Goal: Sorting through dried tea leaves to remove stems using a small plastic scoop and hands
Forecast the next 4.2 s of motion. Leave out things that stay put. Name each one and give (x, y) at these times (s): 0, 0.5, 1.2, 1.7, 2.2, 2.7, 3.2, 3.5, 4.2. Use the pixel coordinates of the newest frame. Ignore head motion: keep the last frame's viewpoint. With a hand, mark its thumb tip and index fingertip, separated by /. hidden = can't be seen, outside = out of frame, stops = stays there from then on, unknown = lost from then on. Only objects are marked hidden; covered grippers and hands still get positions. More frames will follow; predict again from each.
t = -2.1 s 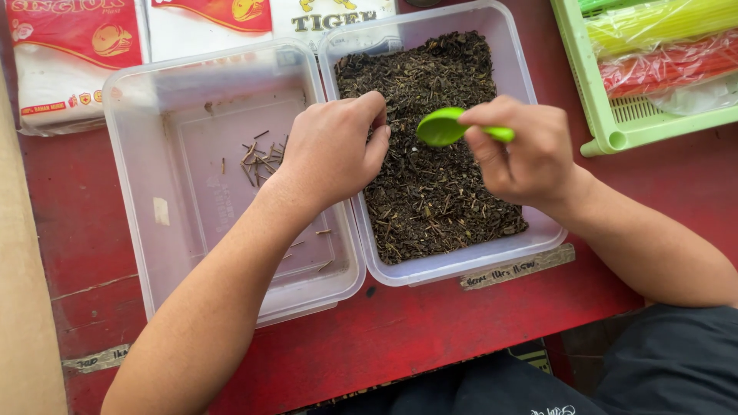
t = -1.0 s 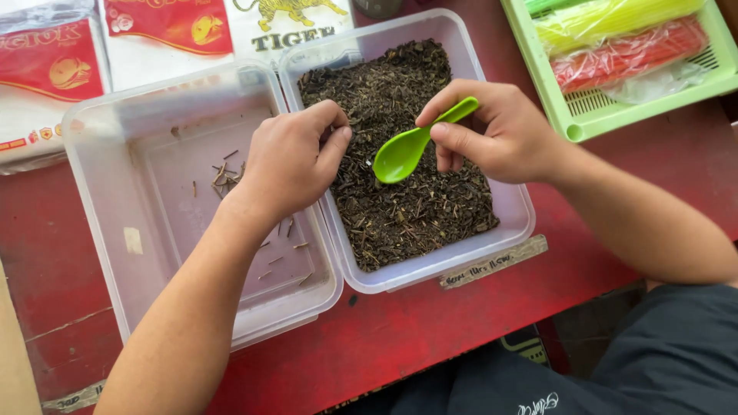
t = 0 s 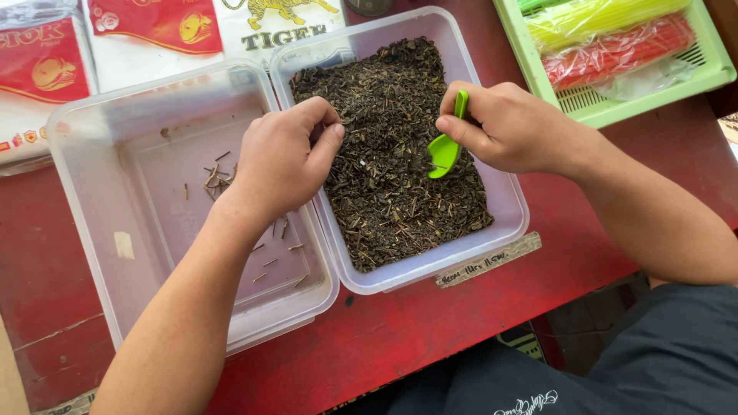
green plastic scoop: (449, 145) (435, 109) (403, 134) (406, 142) (401, 144) (396, 147) (398, 126) (396, 119) (406, 89)
thin brown tea stem: hidden hidden hidden hidden hidden (390, 180) (371, 152) (365, 147) hidden
left hand: (338, 128)/(335, 133) (336, 130)/(332, 139) (340, 132)/(336, 132) (340, 137)/(336, 141) (356, 164)/(343, 145) (374, 169)/(334, 128) (362, 141)/(337, 148) (375, 162)/(347, 170) (347, 151)/(344, 162)
right hand: (442, 122)/(452, 122) (440, 98)/(445, 97) (409, 116)/(409, 115) (407, 109)/(411, 118) (403, 111)/(408, 118) (397, 111)/(404, 119) (406, 85)/(410, 96) (414, 76)/(416, 89) (420, 106)/(414, 95)

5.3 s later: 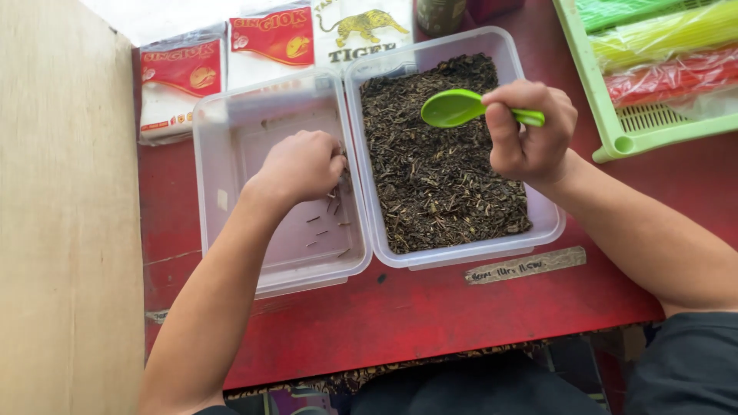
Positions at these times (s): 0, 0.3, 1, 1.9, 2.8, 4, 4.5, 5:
green plastic scoop: (465, 108) (473, 89) (448, 101) (436, 121) (431, 116) (449, 110) (436, 112) (454, 62)
left hand: (340, 160)/(334, 171) (366, 147)/(363, 160) (398, 137)/(390, 152) (395, 131)/(387, 140) (379, 124)/(374, 127) (386, 140)/(371, 138) (387, 136)/(372, 142) (376, 131)/(363, 144)
right hand: (489, 101)/(480, 97) (497, 72)/(487, 75) (459, 100)/(455, 99) (446, 128)/(441, 125) (449, 127)/(441, 118) (462, 120)/(462, 111) (447, 119)/(442, 108) (473, 59)/(466, 50)

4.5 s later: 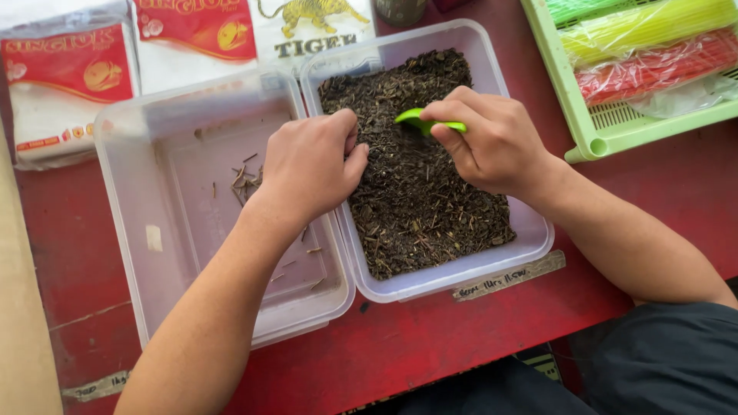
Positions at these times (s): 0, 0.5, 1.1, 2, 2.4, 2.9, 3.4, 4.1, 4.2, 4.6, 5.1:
green plastic scoop: (420, 120) (439, 61) (443, 123) (415, 152) (447, 131) (480, 196) (451, 172) (481, 127) (479, 143) (439, 140) (436, 115)
left hand: (360, 146)/(343, 154) (347, 142)/(334, 158) (353, 152)/(338, 158) (352, 149)/(339, 158) (345, 149)/(336, 159) (344, 147)/(336, 156) (352, 152)/(349, 147) stops
right hand: (435, 129)/(425, 115) (464, 59)/(451, 46) (461, 108)/(436, 114) (422, 148)/(417, 144) (466, 107)/(455, 114) (484, 168)/(502, 185) (450, 142)/(461, 161) (501, 104)/(501, 113) (496, 114)/(498, 117) (453, 116)/(451, 122) (447, 100)/(446, 102)

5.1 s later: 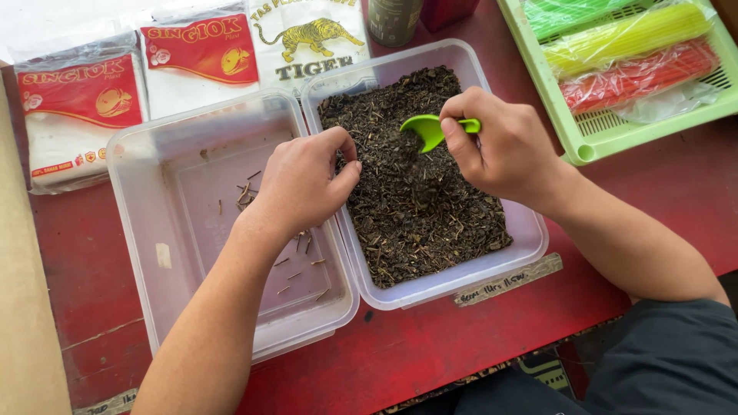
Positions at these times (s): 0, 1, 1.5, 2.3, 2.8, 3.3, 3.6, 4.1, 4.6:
green plastic scoop: (430, 130) (449, 190) (426, 192) (418, 154) (412, 156) (426, 136) (425, 140) (428, 136) (423, 142)
left hand: (355, 167)/(351, 164) (353, 166)/(349, 163) (357, 165)/(351, 162) (360, 152)/(348, 157) (382, 171)/(372, 161) (366, 139)/(368, 146) (367, 140)/(366, 153) (389, 165)/(381, 162) (289, 184)/(279, 194)
right hand: (440, 117)/(439, 118) (468, 193)/(454, 182) (422, 176)/(430, 188) (428, 155)/(421, 155) (423, 156)/(418, 160) (441, 152)/(436, 146) stops

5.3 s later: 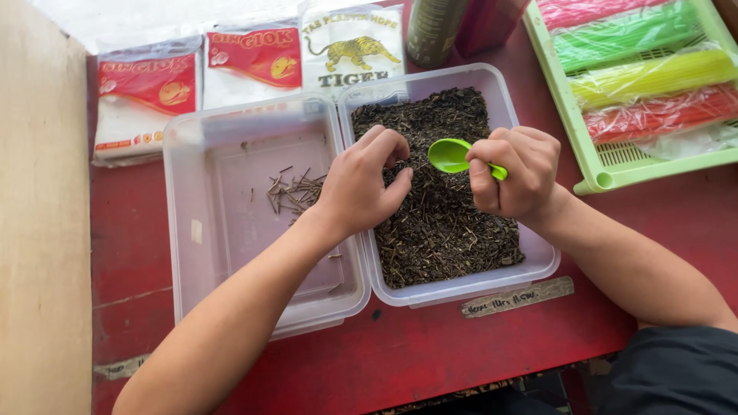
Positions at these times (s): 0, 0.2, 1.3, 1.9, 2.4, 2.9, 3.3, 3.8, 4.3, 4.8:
green plastic scoop: (458, 157) (456, 161) (464, 144) (460, 141) (456, 149) (458, 154) (456, 163) (456, 153) stops
left hand: (410, 173)/(403, 157) (412, 178)/(409, 172) (414, 179)/(413, 164) (416, 175)/(405, 166) (414, 163)/(401, 170) (417, 163)/(405, 171) (416, 166)/(404, 177) (416, 175)/(404, 174) (414, 168)/(411, 168) (418, 179)/(417, 177)
right hand: (474, 157)/(471, 158) (472, 151)/(469, 155) (491, 117)/(481, 127) (492, 121)/(481, 129) (484, 133)/(476, 141) (483, 136)/(475, 145) (477, 152)/(472, 155) (485, 152)/(479, 150) (482, 134)/(471, 140) (483, 124)/(473, 136)

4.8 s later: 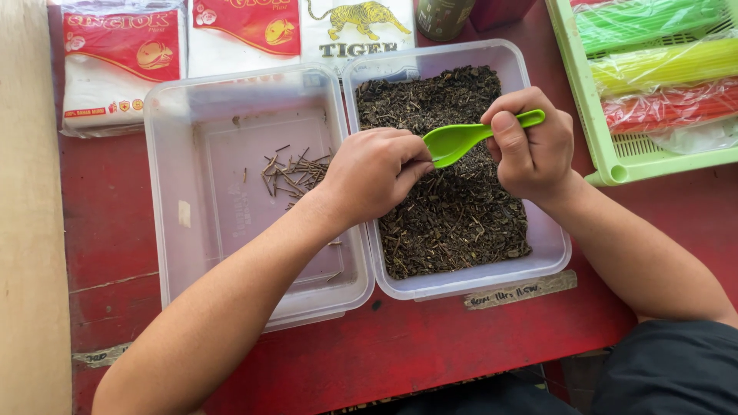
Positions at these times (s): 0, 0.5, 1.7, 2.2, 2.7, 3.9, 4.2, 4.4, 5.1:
green plastic scoop: (467, 138) (468, 134) (475, 119) (464, 153) (452, 166) (447, 166) (449, 167) (449, 166) (459, 144)
left hand: (427, 164)/(425, 163) (428, 149)/(422, 150) (311, 169)/(300, 189) (397, 187)/(397, 170) (405, 187)/(390, 169) (418, 182)/(395, 168) (410, 190)/(394, 170) (416, 185)/(393, 167) (425, 172)/(398, 174)
right hand: (502, 107)/(489, 120) (503, 105)/(490, 116) (536, 102)/(498, 91) (489, 117)/(484, 126) (466, 127)/(462, 135) (460, 126)/(453, 138) (461, 129)/(456, 137) (460, 129)/(457, 138) (484, 108)/(475, 122)

